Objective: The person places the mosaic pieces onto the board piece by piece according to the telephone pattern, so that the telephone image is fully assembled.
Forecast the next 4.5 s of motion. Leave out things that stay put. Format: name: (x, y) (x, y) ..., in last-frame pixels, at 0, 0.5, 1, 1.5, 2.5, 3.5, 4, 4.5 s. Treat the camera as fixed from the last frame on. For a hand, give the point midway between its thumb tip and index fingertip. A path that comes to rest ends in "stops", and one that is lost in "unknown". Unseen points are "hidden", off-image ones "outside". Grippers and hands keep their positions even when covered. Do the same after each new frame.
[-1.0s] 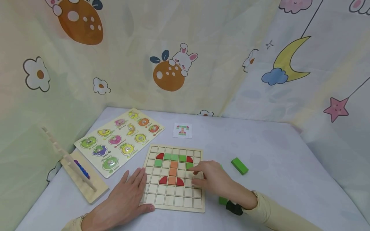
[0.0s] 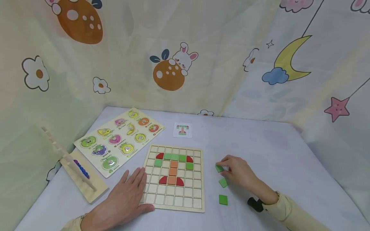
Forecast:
light green square tile: (220, 168) (219, 170) (218, 169) (196, 175) (162, 191) stops
right hand: (221, 171) (221, 172) (221, 171) (196, 178) (161, 195) (160, 192) (163, 192) (195, 185)

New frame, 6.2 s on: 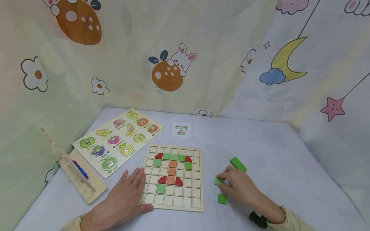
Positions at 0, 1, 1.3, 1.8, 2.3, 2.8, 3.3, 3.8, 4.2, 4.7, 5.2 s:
light green square tile: (219, 181) (215, 181) (204, 182) (177, 184) (170, 188) stops
right hand: (220, 184) (215, 183) (205, 185) (177, 187) (169, 193) (168, 194) (168, 194) (176, 189) (201, 185) (220, 200) (222, 199)

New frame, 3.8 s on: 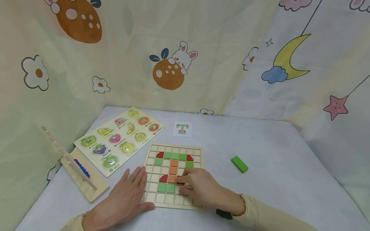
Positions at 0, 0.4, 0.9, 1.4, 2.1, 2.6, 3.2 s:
darker green square tile: hidden hidden (223, 197) (223, 195) (211, 192) (182, 188) (180, 189)
right hand: (178, 188) (202, 184) (221, 199) (223, 198) (209, 195) (180, 191) (178, 192)

